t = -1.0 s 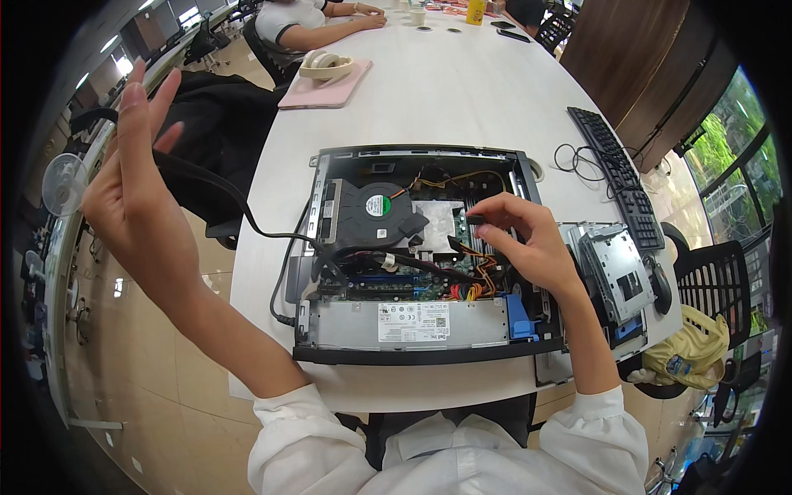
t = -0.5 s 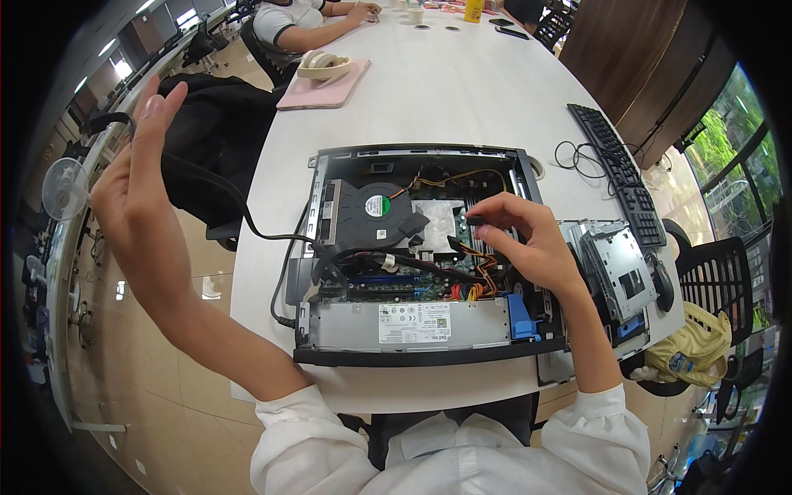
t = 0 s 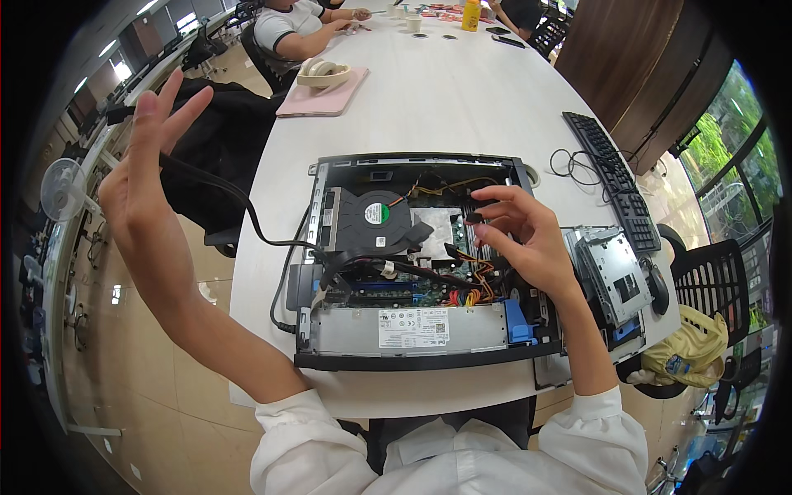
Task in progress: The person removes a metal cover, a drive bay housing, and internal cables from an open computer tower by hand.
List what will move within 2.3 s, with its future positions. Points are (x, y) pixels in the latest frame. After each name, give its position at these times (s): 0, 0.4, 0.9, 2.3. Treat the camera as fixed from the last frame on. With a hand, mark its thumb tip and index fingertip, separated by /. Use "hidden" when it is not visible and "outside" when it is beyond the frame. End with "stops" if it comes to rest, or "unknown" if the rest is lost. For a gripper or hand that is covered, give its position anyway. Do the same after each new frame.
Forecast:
black flat cable: (245, 202) (242, 194) (247, 191) (246, 179)
multicolored power cable with black connectors: (478, 261) (472, 271) (478, 261) (469, 245)
left hand: (154, 104)/(195, 91) (158, 104)/(198, 85) (172, 93)/(208, 89) (183, 86)/(190, 75)
right hand: (478, 234)/(475, 202) (464, 259)/(464, 244) (489, 279)/(471, 245) (472, 264)/(467, 229)

